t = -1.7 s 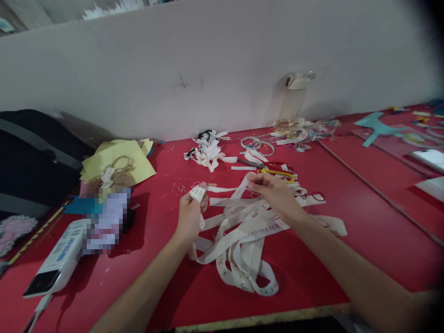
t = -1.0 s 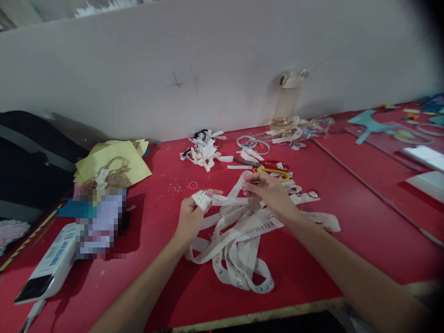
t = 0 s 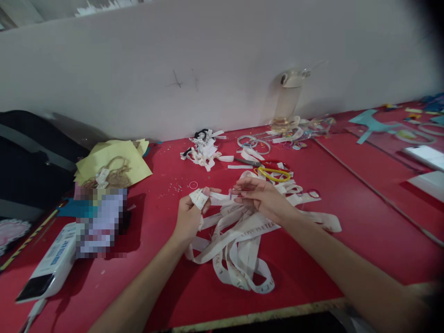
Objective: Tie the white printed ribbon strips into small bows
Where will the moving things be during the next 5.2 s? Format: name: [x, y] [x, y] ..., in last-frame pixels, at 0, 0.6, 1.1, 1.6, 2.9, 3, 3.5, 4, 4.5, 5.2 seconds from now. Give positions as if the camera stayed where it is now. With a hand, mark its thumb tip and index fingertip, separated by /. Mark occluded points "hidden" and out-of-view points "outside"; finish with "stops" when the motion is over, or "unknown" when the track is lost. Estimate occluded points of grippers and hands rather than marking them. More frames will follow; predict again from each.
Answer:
right hand: [243, 194]/[240, 184] [236, 200]/[232, 191] [235, 207]/[228, 202] [237, 199]/[231, 196] [241, 190]/[236, 195] [240, 191]/[241, 199] [239, 195]/[239, 198] [238, 196]/[241, 198] [236, 193]/[235, 195] [237, 193]/[233, 191]

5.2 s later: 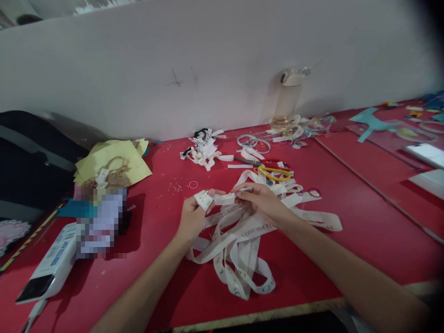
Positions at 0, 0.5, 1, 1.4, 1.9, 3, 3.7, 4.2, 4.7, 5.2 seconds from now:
left hand: [214, 192]/[223, 195] [215, 193]/[223, 195] [224, 198]/[231, 201] [223, 198]/[230, 199] [218, 194]/[225, 195] [221, 195]/[227, 197] [223, 195]/[229, 198] stops
right hand: [237, 193]/[233, 190] [236, 196]/[232, 194] [242, 202]/[239, 204] [240, 199]/[236, 199] [238, 199]/[234, 192] [235, 203]/[230, 198] stops

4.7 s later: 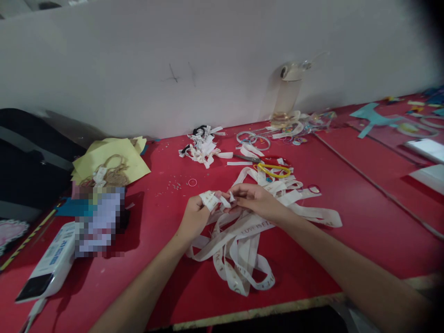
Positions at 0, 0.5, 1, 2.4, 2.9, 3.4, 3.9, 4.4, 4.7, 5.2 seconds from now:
left hand: [221, 194]/[228, 197] [222, 193]/[229, 197] [221, 193]/[227, 197] [204, 183]/[212, 186] [206, 184]/[212, 186] [211, 188]/[218, 189] stops
right hand: [232, 200]/[229, 198] [232, 201]/[229, 198] [231, 200]/[229, 196] [236, 189]/[235, 189] [234, 198]/[230, 195] [234, 201]/[237, 196] [236, 198]/[240, 194] [236, 197]/[240, 194] [236, 198]/[235, 193] [233, 197]/[231, 190]

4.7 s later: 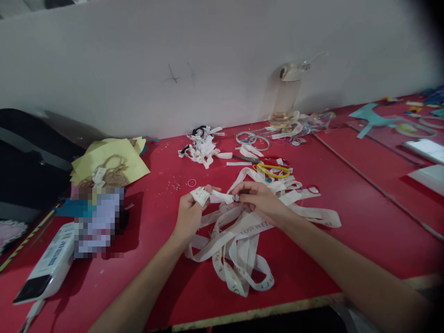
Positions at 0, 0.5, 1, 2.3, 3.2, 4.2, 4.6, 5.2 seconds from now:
white printed ribbon strip: [212, 195] [211, 195] [211, 195] [210, 190] [210, 196] [210, 190] [217, 197] [218, 188]
left hand: [210, 189]/[218, 190] [210, 189]/[218, 190] [212, 188]/[218, 190] [204, 185]/[213, 181] [213, 190]/[215, 177] [206, 182]/[226, 182] [227, 203]/[227, 182] [209, 186]/[227, 197]
right hand: [235, 199]/[234, 194] [232, 197]/[230, 190] [234, 199]/[229, 188] [233, 192]/[231, 188] [233, 211]/[222, 215] [248, 178]/[247, 185] [253, 171]/[251, 179] [261, 170]/[258, 180]

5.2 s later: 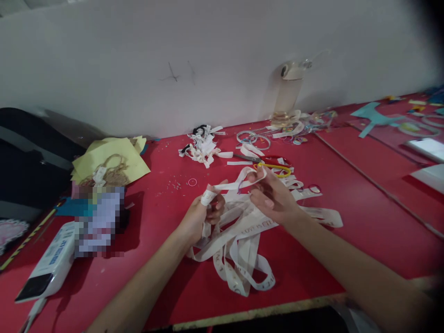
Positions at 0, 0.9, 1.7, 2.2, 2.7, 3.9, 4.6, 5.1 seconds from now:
white printed ribbon strip: [219, 188] [212, 199] stops
left hand: [210, 186]/[228, 196] [216, 188]/[228, 183] [224, 193]/[225, 180] [216, 188]/[231, 186] [215, 188]/[228, 185] [220, 192]/[232, 186] [217, 187]/[233, 186] [216, 187]/[233, 190]
right hand: [262, 169]/[259, 180] [223, 221]/[218, 220] [225, 216]/[217, 213] [226, 219]/[216, 220] [227, 218]/[218, 216] [225, 218]/[216, 212] [225, 210]/[221, 207] [225, 210]/[220, 207]

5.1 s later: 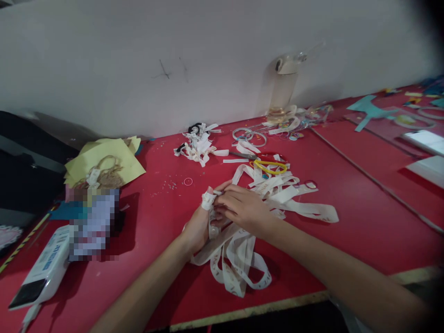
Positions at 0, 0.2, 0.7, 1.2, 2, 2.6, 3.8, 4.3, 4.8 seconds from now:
left hand: [210, 186]/[228, 188] [212, 187]/[228, 189] [213, 187]/[229, 190] [216, 189]/[229, 189] [213, 190]/[224, 201] [215, 190]/[218, 206] [218, 191]/[219, 206] stops

